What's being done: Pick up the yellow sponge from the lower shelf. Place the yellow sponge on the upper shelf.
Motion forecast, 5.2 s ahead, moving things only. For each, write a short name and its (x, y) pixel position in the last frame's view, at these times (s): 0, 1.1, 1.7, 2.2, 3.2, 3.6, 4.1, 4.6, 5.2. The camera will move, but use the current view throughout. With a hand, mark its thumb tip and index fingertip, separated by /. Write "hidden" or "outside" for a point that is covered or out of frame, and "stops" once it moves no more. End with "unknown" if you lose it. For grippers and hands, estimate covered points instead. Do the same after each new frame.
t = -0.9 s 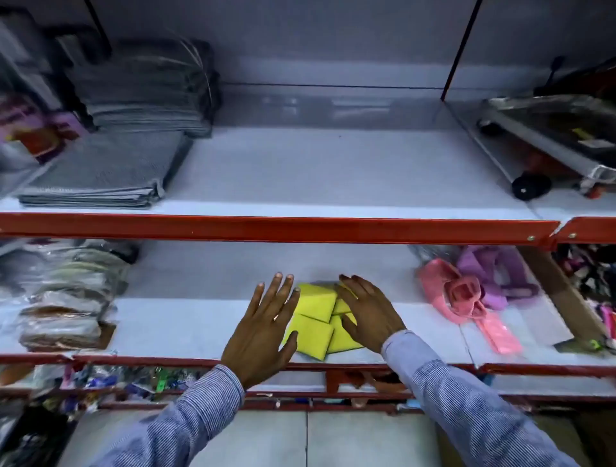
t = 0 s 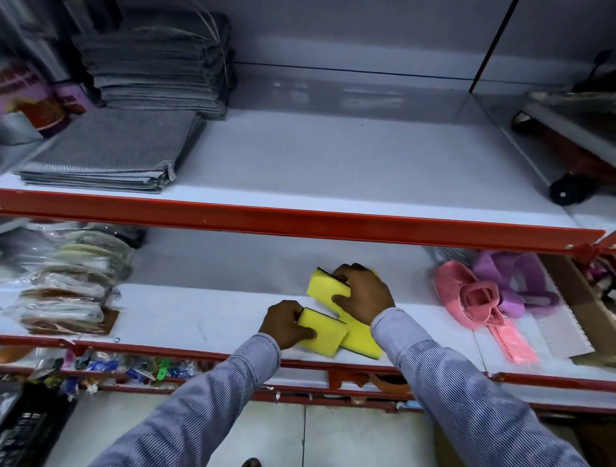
yellow sponge: (321, 332) (308, 181) stops
yellow sponge: (329, 289) (365, 183) stops
yellow sponge: (361, 338) (361, 338) (361, 338) (345, 323) (438, 177) (451, 177) stops
yellow sponge: (369, 294) (369, 294) (369, 294) (369, 294) (369, 294) (369, 294) (350, 278) (589, 189) (528, 174)
left hand: (314, 336)/(301, 320) (304, 160)/(295, 153) (297, 212)/(277, 160) (292, 215)/(272, 168) (291, 208)/(275, 169) (292, 207)/(275, 166) (292, 206)/(274, 167) (291, 210)/(274, 179) (293, 210)/(275, 178)
right hand: (335, 299)/(333, 277) (374, 174)/(384, 166) (376, 302)/(367, 289) (345, 344)/(356, 307) (441, 157)/(457, 149) (360, 295)/(361, 275) (333, 299)/(359, 264) (402, 248)/(416, 175) (502, 202)/(484, 148)

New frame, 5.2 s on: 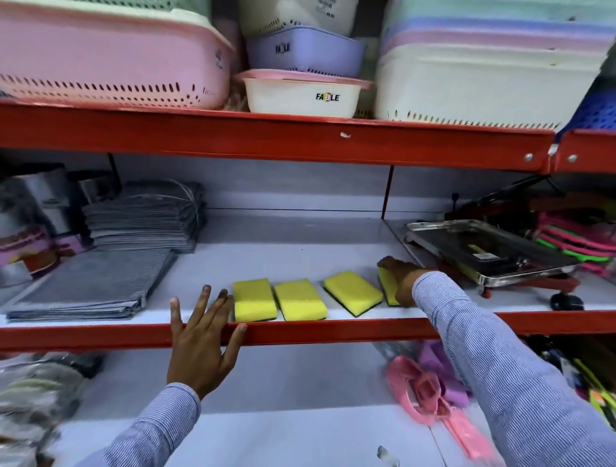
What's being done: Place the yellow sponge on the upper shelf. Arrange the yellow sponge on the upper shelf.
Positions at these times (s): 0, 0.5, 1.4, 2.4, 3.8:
yellow sponge: (300, 299) (300, 299) (292, 296) (286, 292) (297, 302)
yellow sponge: (352, 292) (352, 292) (344, 305) (339, 303) (332, 302)
yellow sponge: (391, 285) (378, 295) (371, 304) (365, 302) (358, 305)
left hand: (241, 324)/(229, 298) (241, 324)/(229, 300) (340, 297)/(344, 285) (344, 307)/(348, 296) (250, 302)/(257, 280)
right hand: (398, 302)/(382, 264) (385, 287)/(364, 265) (378, 305)/(362, 286) (378, 304)/(356, 286) (369, 302)/(346, 286)

